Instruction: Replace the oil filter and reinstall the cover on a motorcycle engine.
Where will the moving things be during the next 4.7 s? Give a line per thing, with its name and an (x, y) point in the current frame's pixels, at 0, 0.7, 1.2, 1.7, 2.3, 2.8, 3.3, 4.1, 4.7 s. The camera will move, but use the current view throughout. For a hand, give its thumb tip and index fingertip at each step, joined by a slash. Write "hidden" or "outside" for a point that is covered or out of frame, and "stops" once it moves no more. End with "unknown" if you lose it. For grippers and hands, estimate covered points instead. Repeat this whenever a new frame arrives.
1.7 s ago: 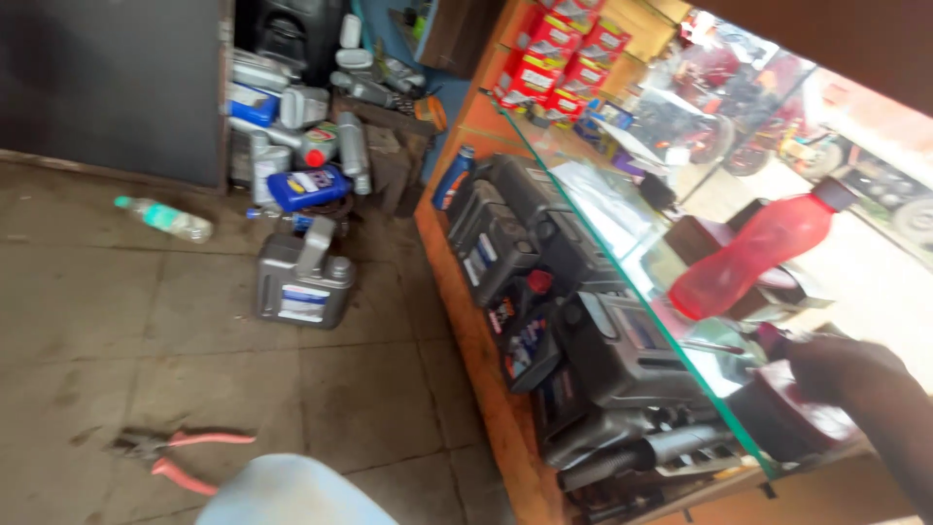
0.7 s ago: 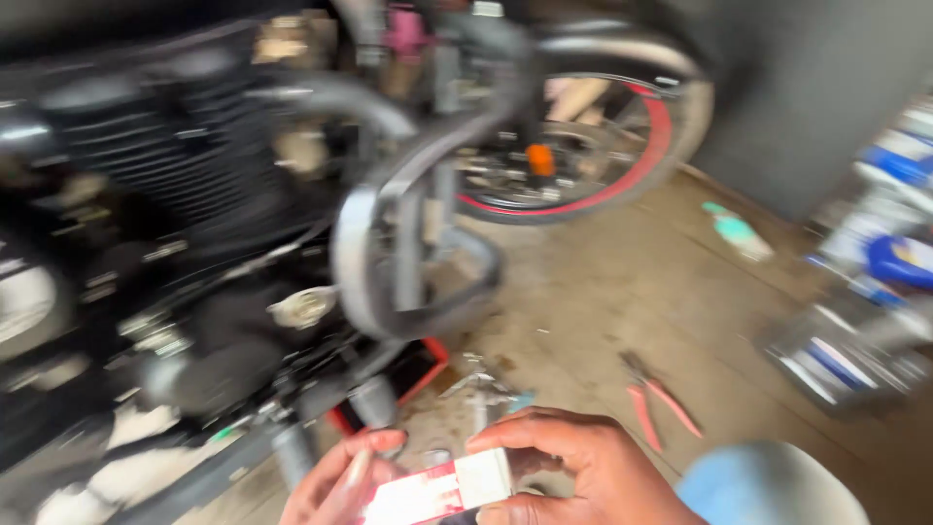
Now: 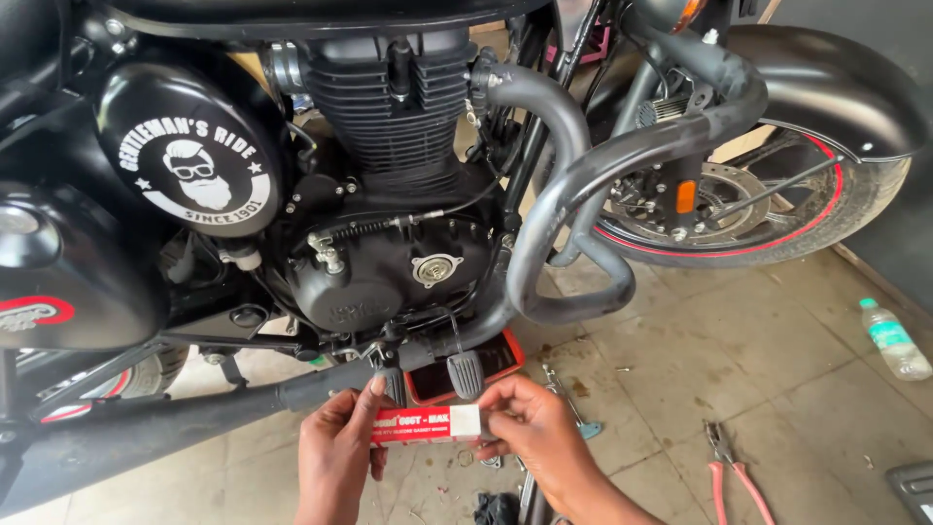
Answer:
red and white sealant carton: (426, 424) (383, 501) (304, 454) (296, 448) (284, 452) (294, 457) (295, 450) (251, 428) (231, 456)
sealant tube: hidden hidden hidden hidden hidden hidden hidden (355, 443) (336, 450)
left hand: (377, 382)/(389, 417) (390, 421)/(351, 450) (179, 378)/(263, 423) (164, 374)/(252, 423) (159, 380)/(244, 416) (177, 374)/(260, 418) (175, 361)/(255, 411) (138, 366)/(201, 402) (174, 373)/(191, 445)
right hand: (489, 413)/(483, 407) (427, 450)/(394, 463) (379, 482)/(380, 460) (367, 466)/(358, 450) (346, 472)/(355, 448) (357, 476)/(364, 459) (361, 474)/(370, 463) (393, 442)/(392, 436) (394, 436)/(389, 443)

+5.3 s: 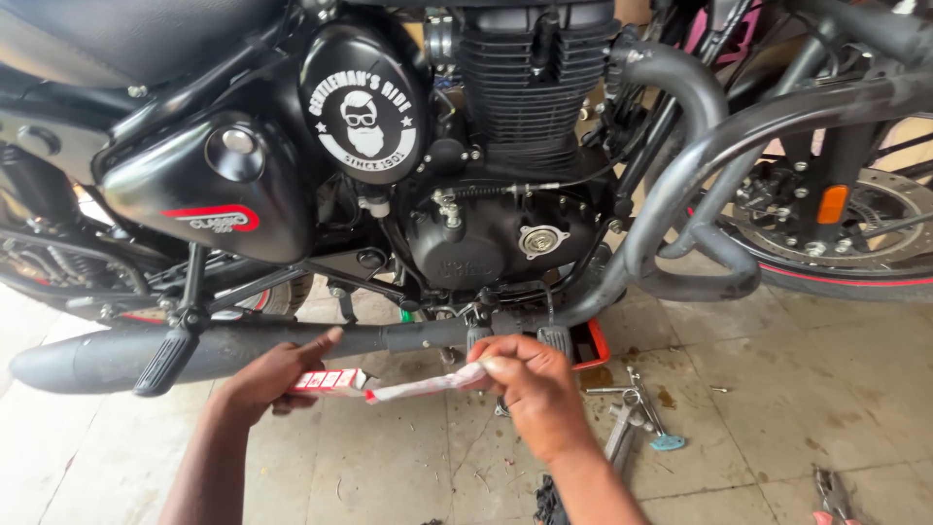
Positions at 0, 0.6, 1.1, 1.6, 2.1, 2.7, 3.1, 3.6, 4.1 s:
red and white sealant carton: (327, 382) (450, 444) stops
sealant tube: (426, 385) (448, 382) (434, 400) (438, 401) (434, 408) (414, 430) (417, 430) (421, 428) (413, 402)
left hand: (335, 332)/(317, 390) (460, 395)/(441, 408) (429, 415)/(426, 411) (445, 411)/(425, 423) (456, 413)/(441, 428) (444, 414)/(436, 440) (447, 418)/(433, 441) (447, 415)/(447, 438) (434, 367)/(437, 387)
right hand: (495, 359)/(480, 358) (472, 366)/(469, 374) (460, 372)/(477, 411) (452, 371)/(464, 406) (445, 382)/(463, 408) (441, 400)/(462, 406) (444, 398)/(458, 406) (449, 400)/(449, 399) (483, 468)/(478, 463)

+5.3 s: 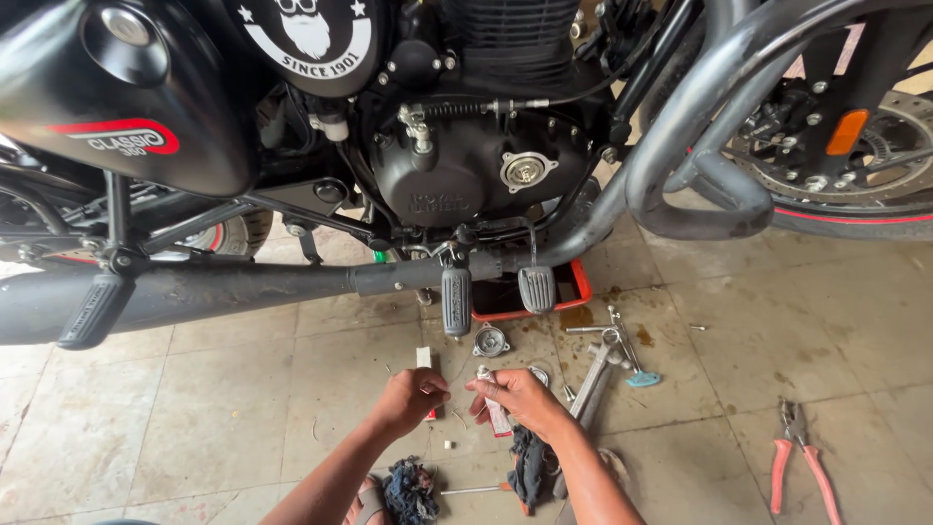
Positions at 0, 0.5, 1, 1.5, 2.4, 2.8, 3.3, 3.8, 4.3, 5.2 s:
sealant tube: (494, 404) (522, 399) hidden hidden (418, 285) (507, 287) (478, 327) (467, 330) (466, 334) (478, 344)
round metal oil filter cover: (491, 343) (491, 343) (476, 348) (476, 401) (426, 369) (432, 377) (444, 363) stops
left hand: (446, 396)/(443, 387) (459, 386)/(450, 388) (476, 370)/(467, 372) (467, 403)/(469, 399) (413, 338)/(426, 331) (422, 322)/(432, 334) (448, 349)/(449, 323) (446, 354)/(443, 318) (444, 353)/(441, 314) (444, 354)/(438, 312)
right hand: (479, 384)/(469, 390) (504, 400)/(507, 406) unknown

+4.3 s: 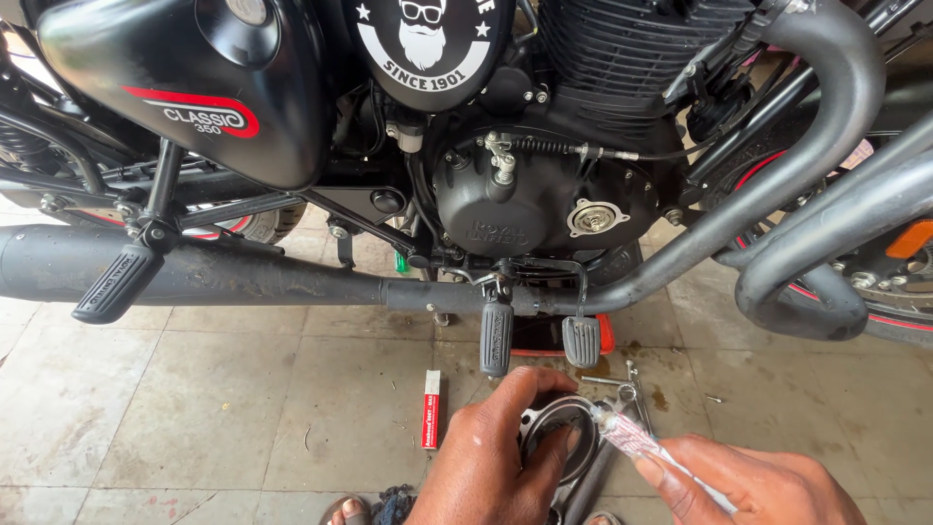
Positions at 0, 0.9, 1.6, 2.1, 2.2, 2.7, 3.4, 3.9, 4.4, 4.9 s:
sealant tube: (650, 452) (662, 465) (663, 475) (631, 468) (626, 465) (552, 433) (520, 494) stops
round metal oil filter cover: (560, 442) (566, 445) (567, 441) (541, 411) (533, 403) (515, 393) (540, 411) (570, 437) (577, 427) (593, 429)
left hand: (570, 439)/(565, 390) (574, 442)/(570, 392) (580, 434)/(575, 383) (556, 401)/(551, 367) (546, 393)/(538, 366) (540, 417)/(504, 348) (572, 452)/(540, 342) (605, 479)/(569, 356) (597, 453)/(574, 361) (583, 454)/(596, 376)
right hand: (660, 475)/(656, 463) (662, 488)/(660, 489) (658, 495)/(655, 488) (624, 481)/(637, 486) (627, 476)/(631, 471) (549, 448)/(558, 451) (526, 446)/(516, 414) (678, 456)/(671, 430) (662, 496)/(638, 448) (638, 522)/(621, 471)

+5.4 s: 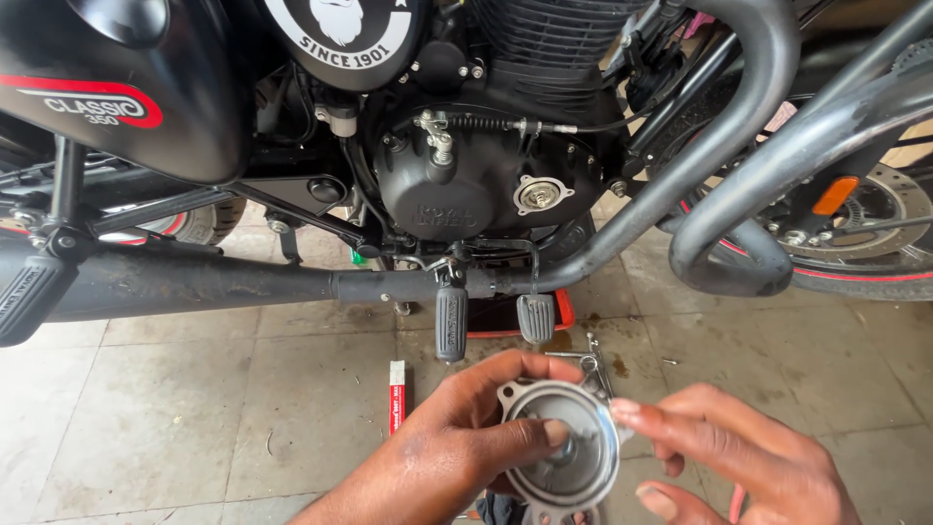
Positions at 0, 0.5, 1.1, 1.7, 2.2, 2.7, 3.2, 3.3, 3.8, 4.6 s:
round metal oil filter cover: (560, 443) (569, 471) (539, 424) (527, 410) (543, 438) (539, 430) (546, 445) (543, 442) (520, 400) (525, 414)
left hand: (556, 432)/(579, 383) (570, 412)/(594, 426) (531, 375)/(551, 378) (528, 391)/(523, 374) (544, 427)/(549, 407) (542, 423)/(552, 397) (554, 437)/(552, 400) (550, 432)/(547, 392) (525, 388)/(512, 356) (522, 417)/(518, 370)
right hand: (647, 496)/(626, 416) outside/(621, 436) (654, 524)/(618, 476) (680, 480)/(598, 431) (653, 513)/(593, 417) (685, 454)/(645, 419) outside/(601, 437) outside/(600, 442) (599, 523)/(561, 470) (682, 519)/(635, 409)

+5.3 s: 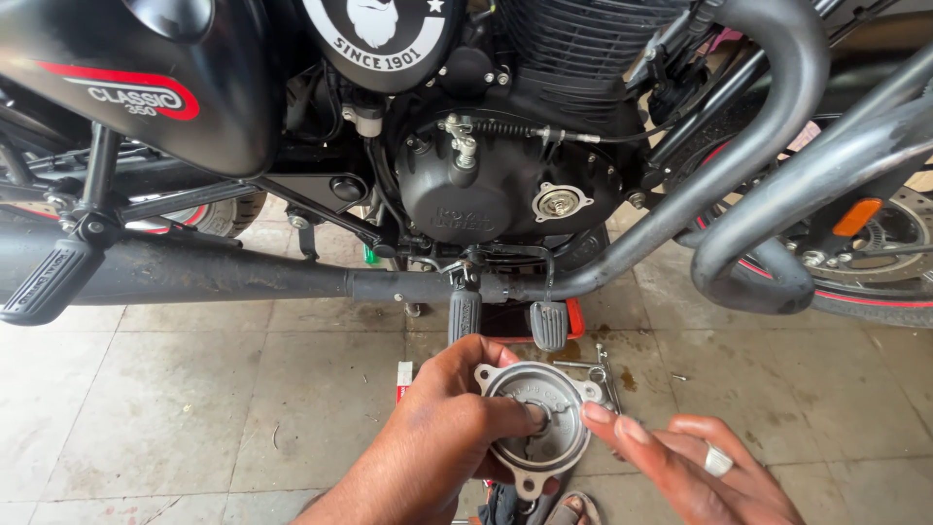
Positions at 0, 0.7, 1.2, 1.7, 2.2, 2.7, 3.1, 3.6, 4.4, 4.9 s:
round metal oil filter cover: (534, 419) (555, 438) (562, 452) (541, 425) (565, 476) (563, 485) (546, 464) (511, 405) (527, 429) (528, 416)
left hand: (536, 404)/(520, 372) (550, 430)/(534, 383) (557, 450)/(543, 392) (541, 420)/(541, 390) (561, 479)/(578, 451) (560, 495)/(576, 463) (541, 466)/(557, 439) (510, 405)/(518, 379) (522, 429)/(524, 384) (519, 419)/(517, 373)
right hand: (647, 509)/(637, 421) (650, 506)/(630, 417) outside/(609, 437) outside/(616, 427) outside/(620, 448) (700, 519)/(656, 448) outside/(593, 458) outside/(559, 423) outside/(597, 423) outside/(575, 465)

